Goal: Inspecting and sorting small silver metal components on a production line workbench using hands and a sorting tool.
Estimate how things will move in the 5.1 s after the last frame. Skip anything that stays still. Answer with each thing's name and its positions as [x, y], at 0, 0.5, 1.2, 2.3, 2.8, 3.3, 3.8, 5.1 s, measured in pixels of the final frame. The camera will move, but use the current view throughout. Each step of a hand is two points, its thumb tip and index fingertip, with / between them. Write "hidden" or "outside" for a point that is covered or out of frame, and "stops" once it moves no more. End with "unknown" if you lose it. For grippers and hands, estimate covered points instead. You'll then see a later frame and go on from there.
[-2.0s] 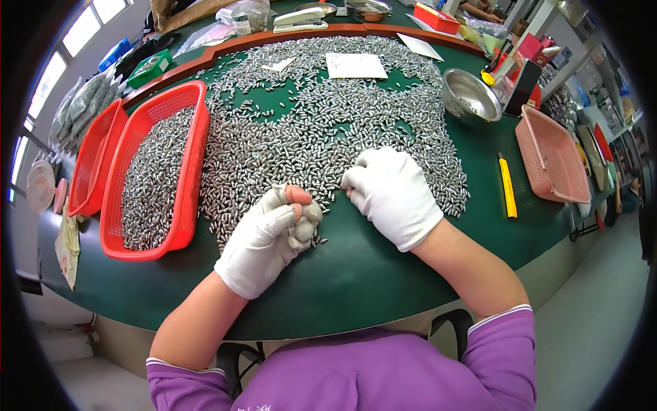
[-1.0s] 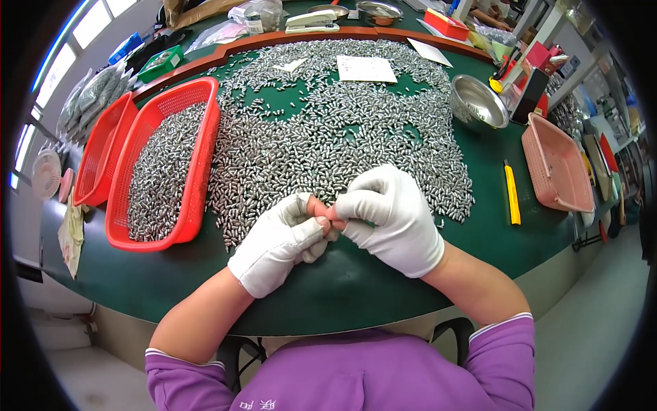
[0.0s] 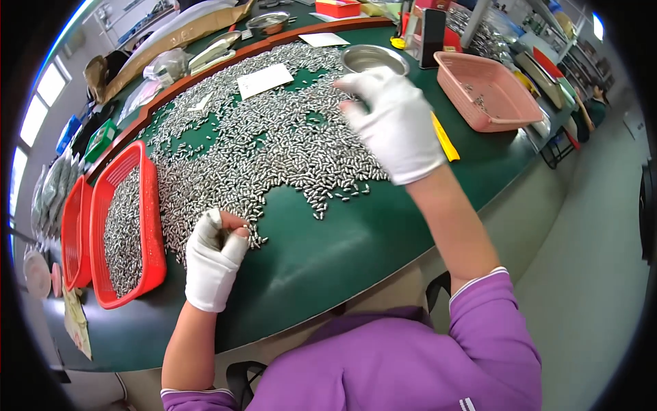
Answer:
yellow utility knife: [443, 137] [458, 132] [332, 283] [403, 170] [443, 134] stops
small silver metal component: [247, 227] [270, 249] [300, 277] hidden hidden hidden hidden hidden
left hand: [243, 231]/[240, 227] [285, 267]/[282, 264] [290, 281]/[289, 279] [268, 266]/[266, 266] [215, 209]/[214, 196] [225, 211]/[235, 207] [259, 225]/[260, 228] [254, 225]/[255, 222]
right hand: [346, 106]/[347, 92] [461, 150]/[457, 144] [365, 312]/[341, 278] [436, 212]/[420, 172] [331, 178]/[327, 172] [277, 204]/[276, 195] [270, 224]/[261, 210] [276, 173]/[279, 166]

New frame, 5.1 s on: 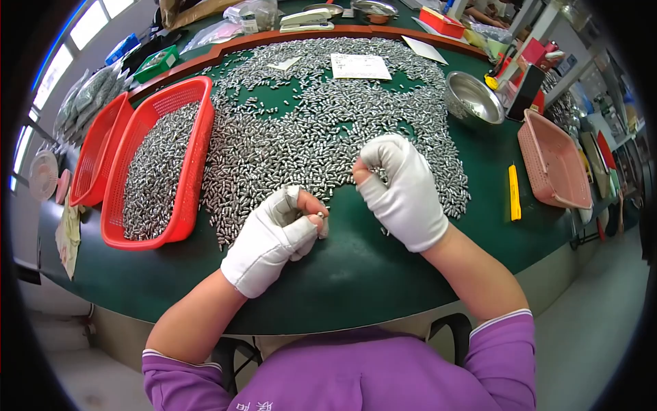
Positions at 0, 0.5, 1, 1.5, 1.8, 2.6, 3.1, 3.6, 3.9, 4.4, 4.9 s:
yellow utility knife: [513, 192] [517, 176] [536, 205] [381, 303] [362, 299] [364, 299] [503, 177] [507, 185] stops
small silver metal component: [320, 215] [313, 216] [324, 252] [335, 283] [334, 282] [338, 285] hidden hidden hidden hidden hidden
left hand: [320, 217]/[320, 214] [305, 217]/[306, 214] [324, 280]/[318, 278] [324, 284]/[326, 279] [325, 285]/[325, 283] [330, 286]/[327, 285] [281, 167]/[283, 168] [280, 181]/[287, 173] [293, 197]/[307, 191] [309, 205]/[316, 207] [318, 211]/[322, 212]
right hand: [359, 171]/[366, 166] [504, 174]/[519, 171] [524, 226]/[527, 209] [396, 336]/[395, 298] [387, 336]/[375, 302] [392, 336]/[379, 296] [505, 207]/[508, 186] [363, 191]/[360, 181] [371, 193]/[369, 186] [352, 207]/[357, 198] [347, 215]/[353, 200]

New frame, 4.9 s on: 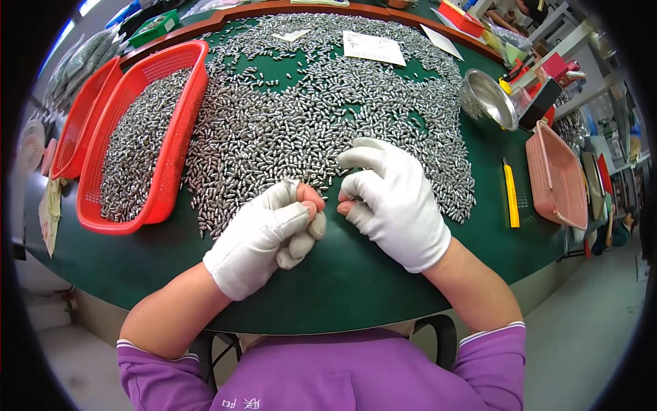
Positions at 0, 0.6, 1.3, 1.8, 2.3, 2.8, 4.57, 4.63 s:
yellow utility knife: [510, 194] [510, 194] [510, 194] [510, 194] [510, 181] [452, 280] [362, 307] [366, 307]
small silver metal component: hidden [330, 215] [326, 215] [325, 240] [324, 261] [324, 278] [324, 283] [327, 283]
left hand: [315, 204]/[318, 205] [325, 216]/[327, 215] [321, 212]/[326, 217] [211, 131]/[223, 137] [148, 156]/[143, 154] [306, 279]/[312, 275] [308, 283]/[308, 283] [311, 283]/[311, 283]
right hand: [345, 209]/[354, 194] [347, 230]/[350, 203] [344, 225]/[344, 207] [373, 157]/[376, 142] [505, 185]/[522, 175] [463, 301]/[453, 272] [378, 339]/[363, 305] [380, 337]/[365, 303]

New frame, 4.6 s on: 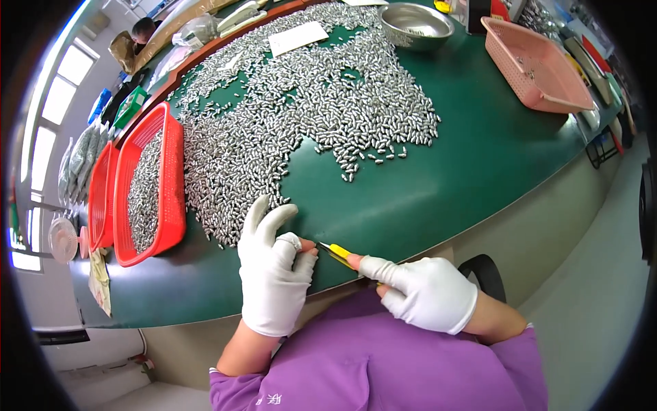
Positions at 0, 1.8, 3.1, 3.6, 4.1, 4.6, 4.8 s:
yellow utility knife: [342, 254] [466, 100] stops
small silver metal component: hidden hidden hidden [276, 193] [263, 189] [193, 165] hidden
left hand: [305, 251]/[298, 249] [270, 188]/[281, 179] [229, 176]/[238, 166] [270, 191]/[278, 194] [256, 184]/[273, 187] [180, 168]/[187, 166] [133, 168]/[135, 163]
right hand: [386, 288]/[354, 255] [286, 190]/[283, 179] [300, 203]/[303, 193] [284, 195]/[281, 179] [271, 187]/[270, 177] [288, 169]/[276, 160] [286, 160]/[278, 153]

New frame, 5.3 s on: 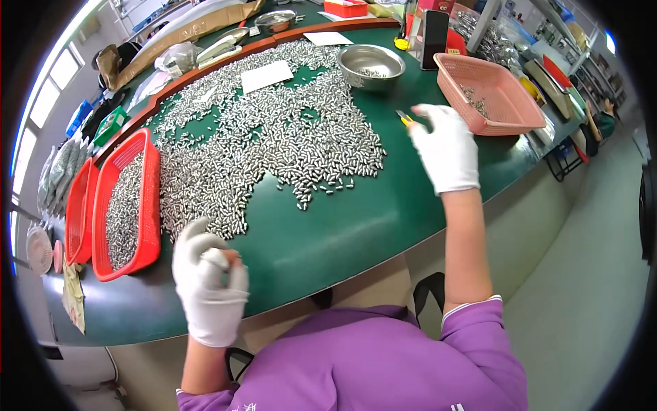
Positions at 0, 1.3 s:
yellow utility knife: [409, 123] [300, 281]
left hand: [225, 258]/[221, 261] [268, 275]/[261, 276]
right hand: [409, 126]/[417, 114] [339, 309]/[315, 279]

